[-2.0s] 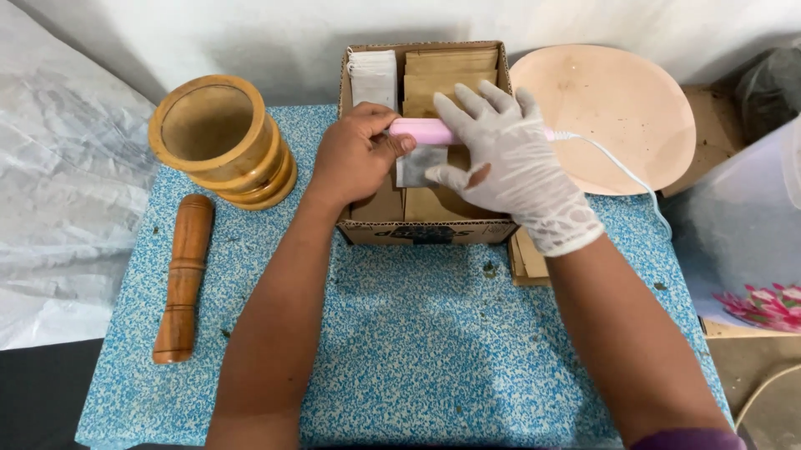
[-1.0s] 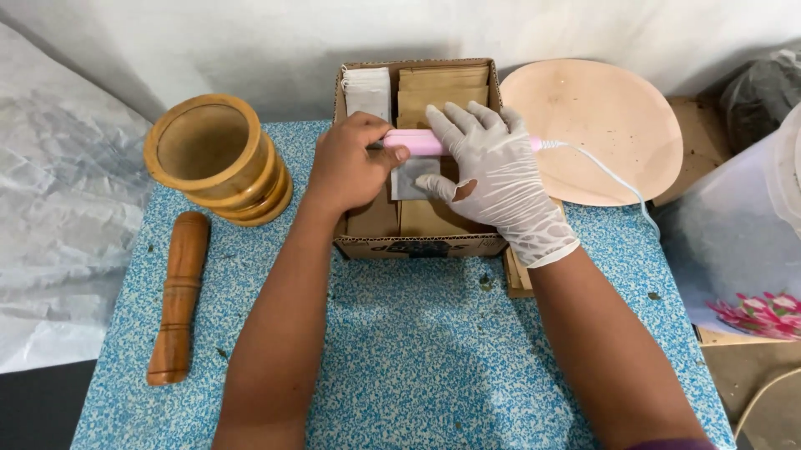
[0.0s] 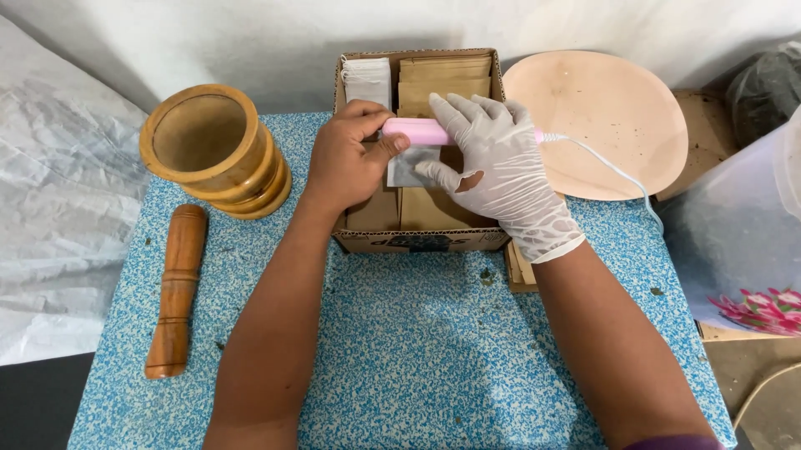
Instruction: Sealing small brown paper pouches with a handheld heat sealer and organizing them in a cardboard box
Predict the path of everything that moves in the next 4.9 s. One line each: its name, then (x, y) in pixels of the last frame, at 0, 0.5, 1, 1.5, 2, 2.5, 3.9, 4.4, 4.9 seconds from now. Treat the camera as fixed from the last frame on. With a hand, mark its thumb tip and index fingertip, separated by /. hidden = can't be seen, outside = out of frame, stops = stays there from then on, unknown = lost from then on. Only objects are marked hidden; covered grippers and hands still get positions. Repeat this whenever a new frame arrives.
pink handheld heat sealer: (458, 132) (460, 86) (452, 67) (459, 46) (444, 70) (429, 63) (437, 89) stops
white filled tea bag: (412, 164) (413, 119) (408, 101) (405, 82) (395, 99) (381, 94) (392, 119) stops
left hand: (408, 135)/(401, 124) (410, 81)/(402, 82) (399, 62)/(389, 49) (399, 31)/(402, 30) (384, 62)/(380, 45) (361, 52)/(368, 41) (377, 76)/(377, 93) (378, 80)/(373, 92) (373, 74)/(366, 95)
right hand: (419, 171)/(432, 100) (438, 96)/(454, 95) (433, 72)/(444, 71) (438, 45)/(448, 45) (424, 71)/(437, 67) (409, 74)/(423, 68) (419, 92)/(429, 95) (414, 95)/(423, 88) (418, 92)/(427, 94)

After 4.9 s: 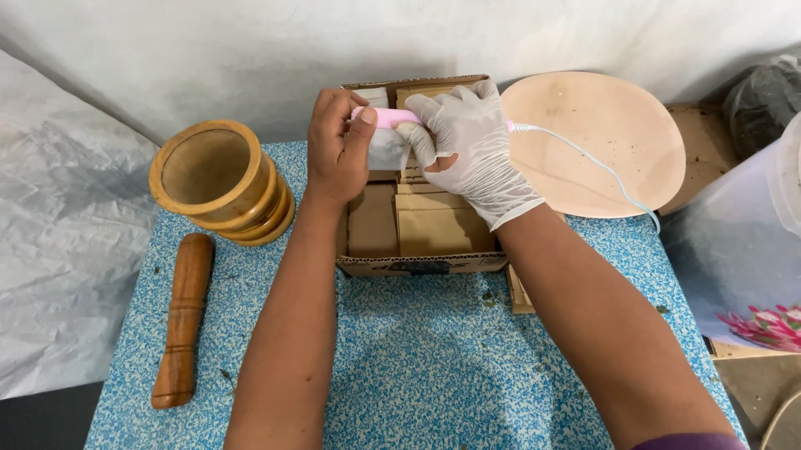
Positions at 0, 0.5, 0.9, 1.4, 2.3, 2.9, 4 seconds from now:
pink handheld heat sealer: (431, 121) (454, 126) (452, 131) (452, 129) (451, 129) (452, 129) (491, 124)
white filled tea bag: (386, 146) (408, 154) (409, 157) (408, 155) (408, 157) (408, 157) (434, 162)
left hand: (368, 110)/(362, 129) (394, 123)/(386, 128) (393, 126)/(384, 128) (393, 123)/(384, 127) (392, 124)/(387, 127) (392, 126)/(389, 132) (432, 122)/(415, 69)
right hand: (413, 124)/(422, 126) (435, 128)/(447, 134) (432, 137)/(431, 122) (430, 134)/(431, 120) (427, 133)/(435, 123) (427, 133)/(433, 121) (463, 141)/(473, 96)

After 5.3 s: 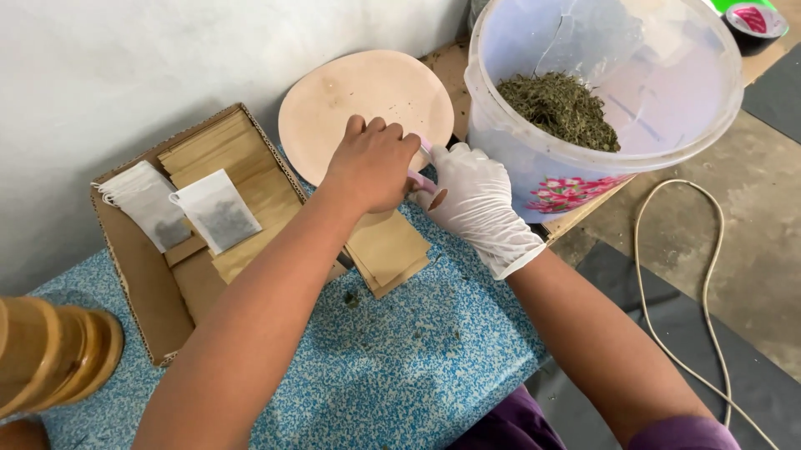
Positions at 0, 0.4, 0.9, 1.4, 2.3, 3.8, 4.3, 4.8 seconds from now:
pink handheld heat sealer: (429, 175) (427, 197) (421, 199) (416, 201) (424, 179) (430, 193) stops
brown paper pouch: (386, 243) (386, 243) (386, 243) (388, 243) (363, 213) (144, 210) (154, 209) (130, 200)
left hand: (416, 181)/(414, 149) (385, 233)/(386, 181) (386, 235)/(366, 181) (371, 190)/(361, 174) (341, 157)/(338, 154) (169, 195)/(89, 127) (222, 234)/(139, 156) (214, 223)/(114, 168)
right hand: (417, 193)/(440, 170) (419, 200)/(430, 174) (408, 208)/(412, 180) (413, 212)/(418, 179) (406, 194)/(425, 158) (202, 164)/(168, 136) (188, 165)/(160, 134) (169, 174)/(158, 141)

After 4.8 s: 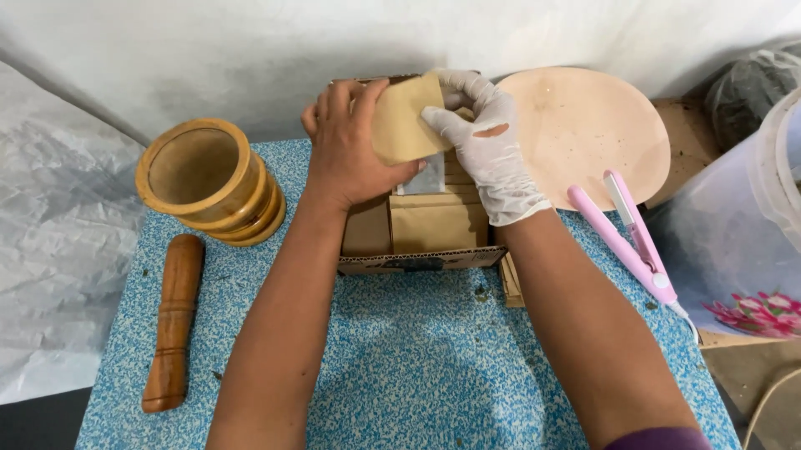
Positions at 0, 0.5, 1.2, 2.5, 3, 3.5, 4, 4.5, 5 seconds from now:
brown paper pouch: (408, 120) (398, 108) (400, 117) (386, 126) (381, 125) (385, 130) (386, 138) (393, 136) (384, 133)
left hand: (424, 168)/(385, 86) (423, 158)/(372, 81) (420, 152)/(386, 69) (415, 172)/(379, 88) (414, 171)/(372, 84) (417, 177)/(377, 91) (410, 184)/(384, 90) (413, 182)/(383, 91) (415, 169)/(367, 102)
right hand: (428, 110)/(432, 79) (431, 113)/(429, 74) (419, 114)/(423, 76) (415, 123)/(420, 91) (410, 128)/(416, 96) (407, 136)/(415, 100) stops

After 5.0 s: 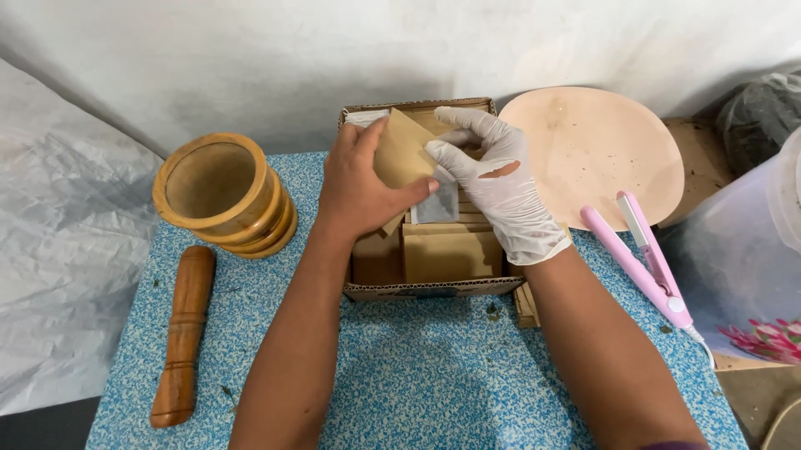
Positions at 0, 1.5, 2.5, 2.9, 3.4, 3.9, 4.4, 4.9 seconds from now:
brown paper pouch: (403, 153) (414, 156) (406, 145) (372, 114) (384, 104) (404, 138) (427, 167) (410, 151)
left hand: (433, 189)/(386, 121) (423, 204)/(402, 101) (398, 147)/(367, 98) (354, 127)/(352, 137) (386, 138)/(384, 155) (438, 188)/(366, 91) (434, 228)/(420, 111) (432, 198)/(392, 111)
right hand: (422, 156)/(433, 115) (425, 151)/(434, 111) (448, 130)/(468, 83) (408, 173)/(422, 119) (430, 132)/(438, 96) (454, 124)/(456, 101) (447, 133)/(458, 96) (419, 162)/(429, 119)

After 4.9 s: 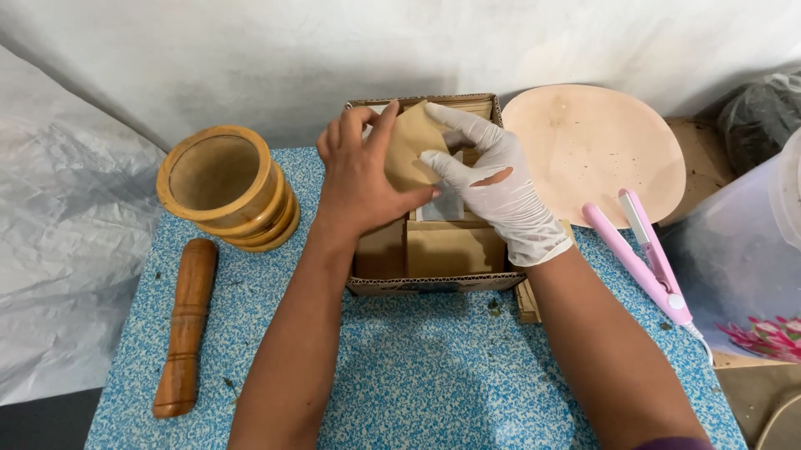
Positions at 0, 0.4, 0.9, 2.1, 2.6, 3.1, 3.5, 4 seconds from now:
brown paper pouch: (413, 146) (407, 148) (415, 150) (406, 161) (413, 159) (408, 152) stops
left hand: (435, 193)/(395, 105) (437, 191)/(392, 108) (433, 197)/(400, 104) (419, 194)/(423, 120) (421, 198)/(421, 117) (421, 194)/(407, 95) (421, 198)/(415, 104) (412, 193)/(408, 99)
right hand: (422, 157)/(432, 114) (420, 156)/(423, 124) (422, 153)/(426, 133) (425, 147)/(435, 153) (425, 145)/(439, 162) (427, 143)/(448, 173) (421, 153)/(416, 139) (428, 151)/(421, 142)

